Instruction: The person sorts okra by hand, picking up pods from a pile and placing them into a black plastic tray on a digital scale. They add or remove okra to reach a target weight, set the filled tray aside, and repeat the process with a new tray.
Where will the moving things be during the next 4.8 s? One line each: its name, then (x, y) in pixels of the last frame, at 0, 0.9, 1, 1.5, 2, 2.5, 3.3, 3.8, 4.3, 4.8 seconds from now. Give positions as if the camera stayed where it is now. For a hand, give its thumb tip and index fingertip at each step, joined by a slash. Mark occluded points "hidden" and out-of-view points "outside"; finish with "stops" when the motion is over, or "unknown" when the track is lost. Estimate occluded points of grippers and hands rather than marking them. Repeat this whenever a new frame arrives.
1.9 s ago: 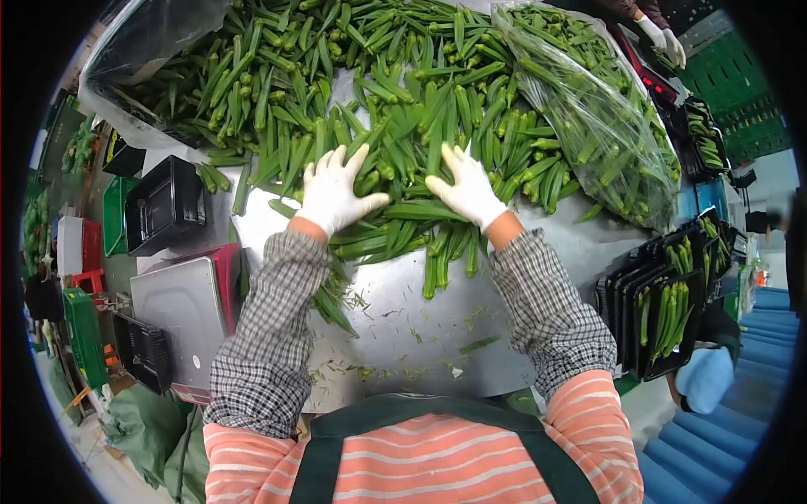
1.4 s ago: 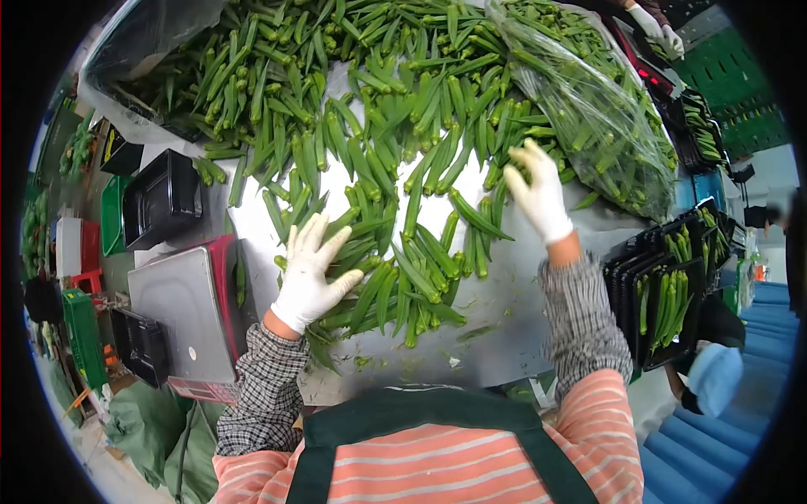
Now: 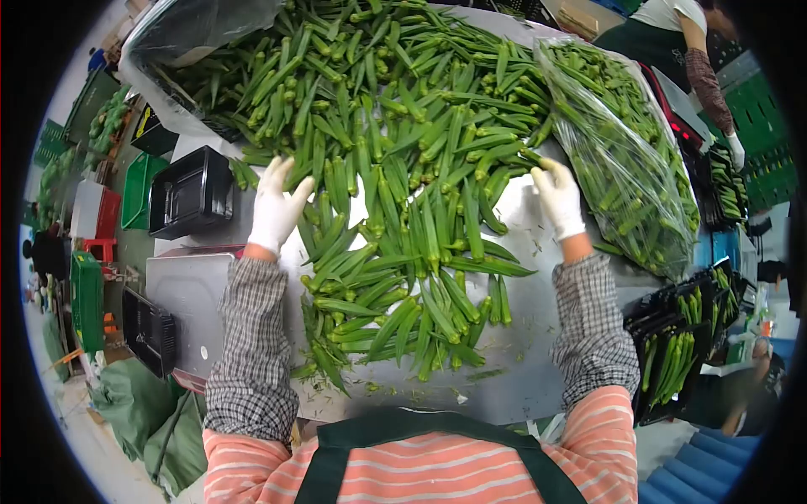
loose heap of okra: (403, 258) (420, 280) stops
handful of okra pods: hidden (359, 208) (334, 202) (260, 326) (266, 338) (277, 354) (444, 376) (472, 313) (488, 266) (507, 239)
handful of okra pods: hidden hidden hidden hidden (400, 365) (389, 364) (502, 392) (538, 364) (558, 360) (570, 359)
left hand: (309, 184)/(288, 161) (353, 229)/(354, 211) (327, 225)/(324, 208) (249, 326)/(258, 303) (217, 319)/(264, 310) (238, 331)/(281, 323) (429, 376)/(445, 374) (471, 325)/(472, 312) (484, 274)/(488, 257) (486, 242)/(500, 221)
right hand: (534, 173)/(540, 163) (502, 212)/(495, 194) (520, 232)/(513, 221) (460, 315)/(469, 297) (416, 357)/(411, 338) (407, 361)/(411, 345) (505, 382)/(511, 369) (532, 361)/(541, 345) (548, 357)/(549, 348) (571, 355)/(554, 343)

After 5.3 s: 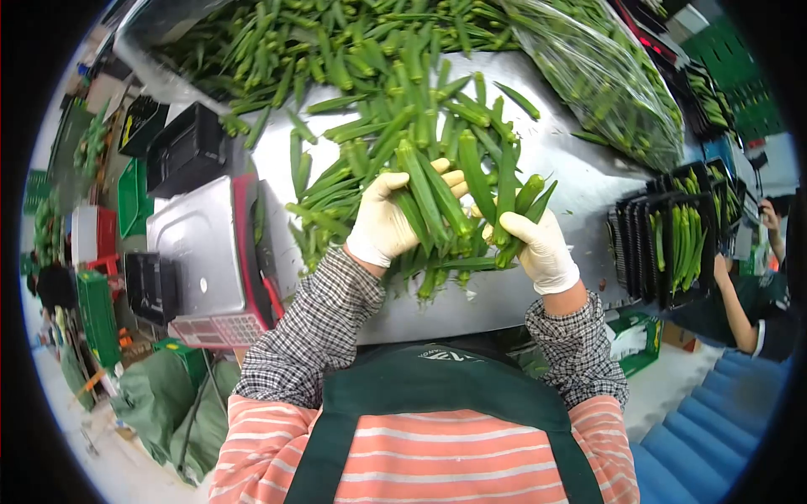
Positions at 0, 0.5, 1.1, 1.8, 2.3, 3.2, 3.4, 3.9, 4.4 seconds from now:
handful of okra pods: (426, 198) (303, 248) (216, 292) (123, 348) (123, 341) (118, 329) (119, 328) (109, 317) (139, 292)
handful of okra pods: (504, 195) (380, 222) (287, 226) (133, 251) (170, 251) (157, 251) stops
single okra pod: hidden hidden hidden hidden hidden (115, 316) (116, 313) (108, 272) hidden
left hand: (405, 176)/(447, 162) (282, 231)/(316, 203) (189, 278)/(226, 231) (112, 353)/(111, 312) (115, 348)/(113, 309) (116, 331)/(109, 303) (117, 332)/(109, 303) (98, 313)/(96, 291) (141, 296)/(125, 266)
right hand: (508, 216)/(490, 202) (335, 260)/(331, 224) (246, 280)/(246, 264) (104, 289)/(112, 285) (137, 271)/(145, 259) (138, 321)/(141, 317) (138, 325)/(139, 321) (126, 301)/(132, 292) (575, 344)/(586, 334)

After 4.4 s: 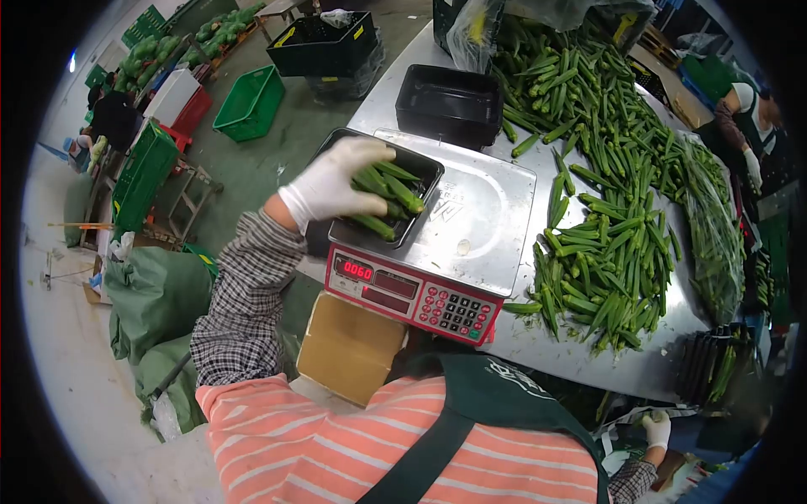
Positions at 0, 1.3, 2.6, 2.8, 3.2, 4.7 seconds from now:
handful of okra pods: hidden (533, 274) (552, 237) (552, 235) (399, 201) (372, 194)
handful of okra pods: hidden (614, 284) (650, 253) (634, 246) (524, 174) (382, 179)
left hand: (376, 202)/(391, 152) (561, 315)/(565, 304) (602, 268)/(604, 257) (602, 268)/(610, 247) (459, 227)/(453, 200) (311, 182)/(310, 170)
right hand: (647, 418)/(653, 414) (627, 298)/(632, 296) (678, 269)/(668, 252) (670, 265)/(657, 241) (556, 190)/(531, 170) (623, 212)/(620, 210)

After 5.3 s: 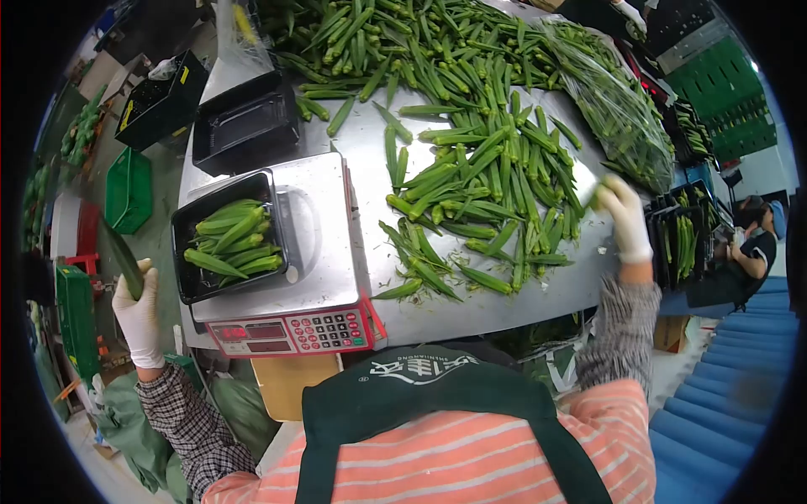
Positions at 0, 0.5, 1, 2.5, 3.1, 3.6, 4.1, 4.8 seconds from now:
black plastic tray: (230, 236) (230, 236) (263, 228) (624, 251) stops
black plastic tray: (246, 121) (246, 121) (246, 121) (257, 118) (228, 174) (221, 241) stops
handful of okra pods: (231, 244) (231, 244) (250, 228) hidden hidden hidden hidden hidden
handful of okra pods: (235, 224) (235, 224) (256, 207) hidden hidden hidden hidden hidden
single okra pod: (124, 258) (134, 236) (164, 241) (283, 128) (250, 237) (526, 257) (483, 216) hidden
handful of okra pods: hidden hidden hidden hidden hidden hidden (492, 239) (505, 257)
handful of okra pods: hidden hidden hidden hidden (545, 258) (549, 227) (555, 243) (617, 236)
left hand: (150, 273)/(147, 264) (159, 251)/(159, 244) (198, 266)/(199, 251) (257, 136)/(260, 125) (222, 239)/(229, 216) (489, 258)/(499, 245) (467, 249)/(473, 227) (487, 267)/(493, 252)
right hand: (601, 190)/(597, 195) (589, 261)/(590, 249) (332, 225)/(336, 227) (627, 309)/(623, 309) (571, 271)/(574, 259) (556, 236)/(557, 231) (564, 253)/(566, 245) (613, 240)/(612, 232)

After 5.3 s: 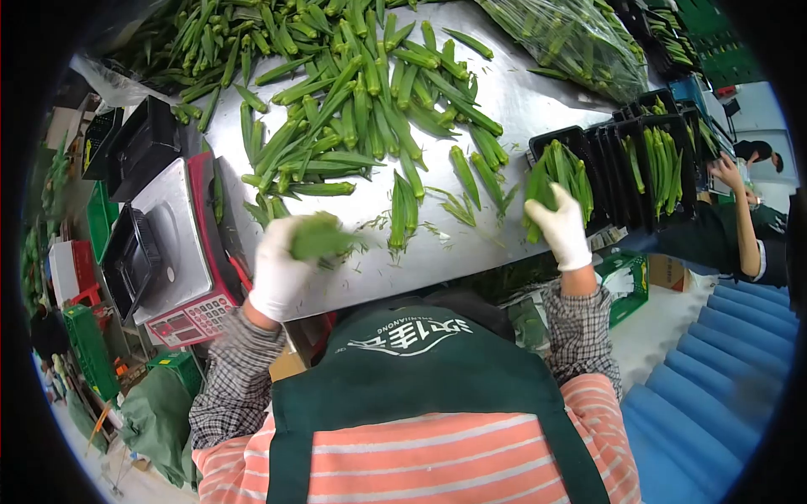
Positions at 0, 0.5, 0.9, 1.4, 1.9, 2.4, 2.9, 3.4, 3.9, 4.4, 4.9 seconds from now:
handful of okra pods: (323, 239) (308, 203) (226, 192) (118, 337) (107, 333) (132, 256) (136, 277) stops
handful of okra pods: (540, 199) (498, 167) (444, 141) (113, 233) (134, 245) stops
few okra pods: hidden hidden hidden hidden hidden hidden hidden hidden (238, 155) (190, 176) (264, 149)
few okra pods: hidden hidden hidden hidden hidden hidden hidden (331, 169) (419, 158) (421, 152) (380, 184)
left hand: (320, 244)/(317, 218) (324, 217)/(344, 194) (252, 208)/(256, 183) (122, 338)/(112, 316) (107, 330)/(101, 310) (123, 283)/(111, 263) (230, 279)/(225, 268) (290, 168)/(281, 141) (247, 178)/(250, 165) (210, 186)/(206, 177) (285, 179)/(269, 167)
right hand: (528, 204)/(528, 190) (499, 188)/(505, 167) (418, 154)/(414, 136) (105, 266)/(104, 250) (103, 325)/(114, 310) (270, 235)/(276, 231) (283, 225)/(294, 215) (344, 181)/(348, 157) (416, 170)/(412, 156) (418, 178)/(404, 162) (394, 191)/(389, 174)

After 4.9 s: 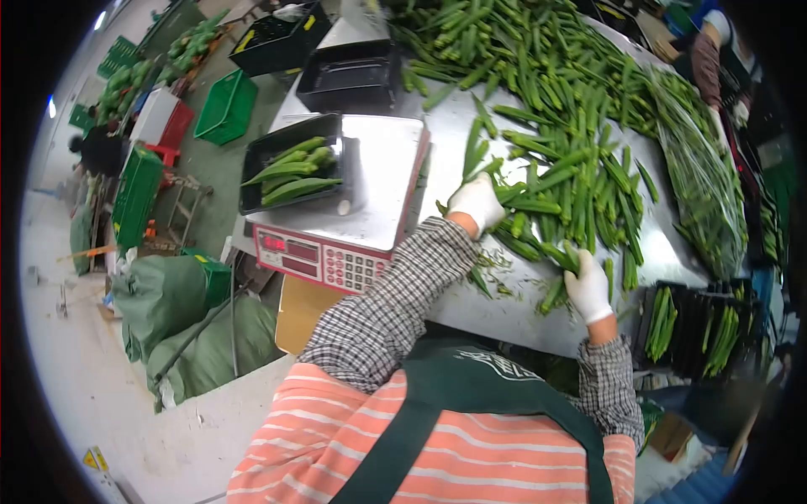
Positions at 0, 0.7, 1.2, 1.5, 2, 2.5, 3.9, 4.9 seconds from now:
black plastic tray: (293, 164) (293, 164) (293, 164) (293, 164) (293, 164) (293, 164) (293, 164) (547, 214)
handful of okra pods: (293, 180) (293, 180) (293, 180) (293, 180) (293, 180) (293, 180) (293, 180) (531, 225)
few okra pods: (489, 170) (297, 126) (220, 121) (220, 153) (271, 151) (273, 158) (273, 158) (562, 196)
few okra pods: (564, 258) (573, 221) (522, 188) (515, 172) (471, 146) (497, 163) (407, 129) (600, 270)
left hand: (498, 207)/(484, 186) (282, 154)/(288, 122) (227, 135)/(234, 122) (219, 164)/(222, 153) (262, 162)/(259, 140) (217, 164)/(216, 147) (189, 166)/(190, 160) (324, 94)/(329, 82)
right hand: (570, 269)/(574, 256) (573, 240)/(571, 228) (523, 205)/(522, 196) (513, 187)/(513, 181) (465, 160)/(472, 147) (499, 176)/(505, 161) (394, 149)/(406, 158) (581, 285)/(586, 258)

